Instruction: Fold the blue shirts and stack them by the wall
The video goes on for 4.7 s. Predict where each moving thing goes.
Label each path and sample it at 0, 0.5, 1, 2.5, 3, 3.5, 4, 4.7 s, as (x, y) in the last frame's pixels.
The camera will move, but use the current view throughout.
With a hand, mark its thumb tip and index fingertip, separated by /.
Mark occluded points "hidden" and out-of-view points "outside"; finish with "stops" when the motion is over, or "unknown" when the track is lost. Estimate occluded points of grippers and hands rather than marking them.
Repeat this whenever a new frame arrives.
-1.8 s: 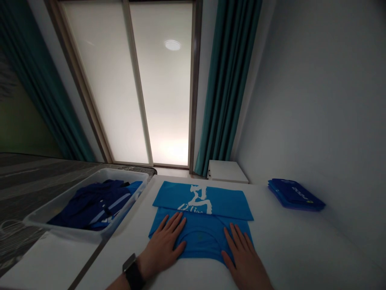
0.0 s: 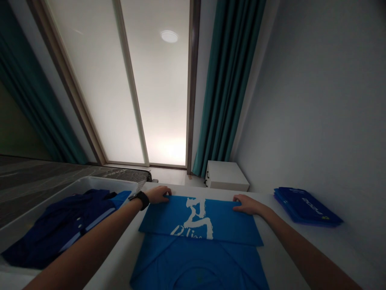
light blue printed T-shirt: (201, 236) (201, 234) (201, 228) (206, 241) (205, 243) (207, 253) (206, 273) (206, 273)
left hand: (168, 200)/(170, 197) (167, 200)/(165, 200) (164, 192)/(165, 192) (152, 244)/(155, 242) (152, 244)/(155, 242) (149, 249)/(152, 246) (198, 241)/(203, 222) (204, 246)/(205, 225)
right hand: (235, 209)/(233, 204) (235, 207)/(236, 207) (239, 199)/(238, 199) (262, 253)/(258, 250) (265, 258)/(259, 250) (269, 274)/(261, 261) (217, 234)/(213, 217) (210, 242)/(211, 221)

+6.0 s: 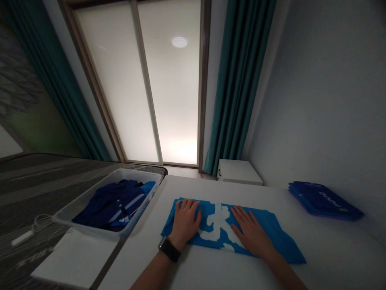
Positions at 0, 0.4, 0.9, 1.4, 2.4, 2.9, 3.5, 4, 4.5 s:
light blue printed T-shirt: (224, 227) (224, 227) (229, 230) (228, 230) (231, 230) stops
left hand: (198, 212)/(201, 205) (180, 216)/(181, 213) (180, 214)/(182, 211) (180, 216)/(183, 212) (176, 209)/(176, 216) (184, 202)/(181, 207) (180, 200)/(180, 204) (180, 217)/(177, 217) (178, 219)/(175, 220)
right hand: (229, 225)/(230, 209) (239, 225)/(238, 208) (190, 248)/(179, 233) (174, 272)/(166, 244) (178, 266)/(170, 240) (178, 266)/(170, 239) (179, 261)/(169, 240) (184, 228)/(181, 231) (186, 224)/(180, 214)

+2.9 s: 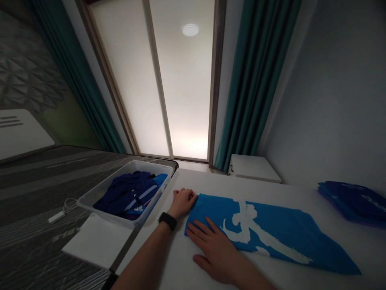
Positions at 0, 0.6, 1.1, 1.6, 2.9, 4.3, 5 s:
light blue printed T-shirt: (253, 228) (252, 228) (252, 228) (251, 227) (249, 227) (240, 192) (240, 217)
left hand: (197, 196)/(194, 200) (193, 193)/(193, 197) (194, 210)/(190, 210) (191, 212)/(189, 213) (234, 209)/(234, 198) (198, 190)/(202, 190) (187, 218)/(192, 218)
right hand: (193, 260)/(184, 231) (194, 255)/(184, 232) (199, 222)/(195, 224) (200, 218)/(194, 207) (253, 214)/(252, 202) (298, 211)/(286, 207) (305, 247)/(291, 240)

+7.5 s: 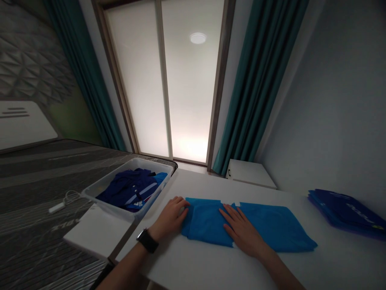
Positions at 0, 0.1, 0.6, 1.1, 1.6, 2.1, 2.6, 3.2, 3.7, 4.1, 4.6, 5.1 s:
light blue printed T-shirt: (239, 225) (239, 225) (239, 225) (238, 221) (238, 219) (238, 219) (239, 218) (239, 219) (241, 220) (241, 218) (242, 220) (239, 215)
left hand: (188, 209)/(191, 209) (189, 207)/(192, 206) (186, 234)/(193, 211) (186, 234)/(192, 209) (186, 235)/(193, 211) (187, 224)/(190, 208) (190, 221)/(195, 205) (190, 218)/(193, 204) (194, 224)/(193, 204) (193, 225)/(193, 204) (193, 216)/(198, 199) (213, 228)/(210, 207)
right hand: (223, 226)/(218, 210) (223, 226)/(219, 210) (222, 216)/(215, 209) (196, 211)/(194, 212) (196, 210)/(194, 210) (197, 209)/(192, 205) (197, 207)/(193, 202) (201, 203)/(194, 200) (221, 199)/(217, 201) (216, 201)/(217, 203) (215, 200)/(215, 201) (215, 199)/(212, 198)

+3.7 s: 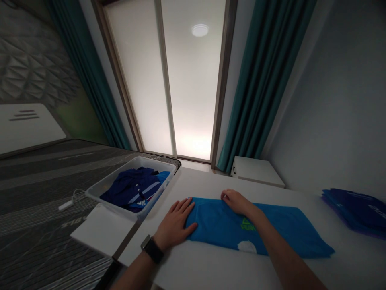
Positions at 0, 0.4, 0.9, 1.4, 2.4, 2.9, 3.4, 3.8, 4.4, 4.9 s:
light blue printed T-shirt: (248, 226) (248, 225) (248, 226) (237, 223) stops
left hand: (197, 225)/(197, 203) (197, 226)/(197, 204) (196, 217)/(201, 199) (218, 229)/(214, 207) (197, 223)/(200, 203) (209, 198)/(211, 194) (209, 198)/(210, 199) (209, 199)/(210, 200) (208, 195)/(207, 198) (212, 198)/(214, 194)
right hand: (226, 198)/(222, 200) (221, 200)/(221, 202) (220, 200)/(219, 201) (219, 198)/(216, 197) (251, 216)/(248, 202) (254, 210)/(251, 207) (250, 207)/(250, 209) (253, 205)/(250, 209) (254, 204)/(248, 202) (238, 217)/(238, 203)

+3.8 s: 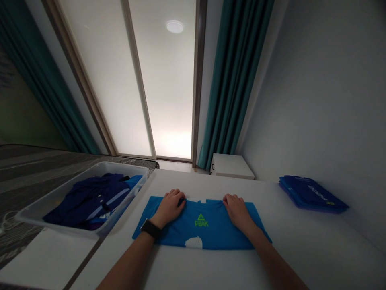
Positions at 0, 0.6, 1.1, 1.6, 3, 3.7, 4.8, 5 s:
left hand: (183, 200)/(185, 201) (183, 197)/(183, 199) (186, 199)/(189, 195) (211, 225)/(211, 205) (246, 217)/(248, 214) (248, 214)/(246, 214) (243, 208)/(244, 208) (243, 209)/(248, 206)
right hand: (225, 200)/(223, 205) (225, 199)/(221, 198) (212, 214)/(212, 200) (213, 215)/(211, 200) (256, 227)/(248, 213) (256, 232)/(248, 216) (264, 228)/(257, 214) (264, 228)/(257, 214)

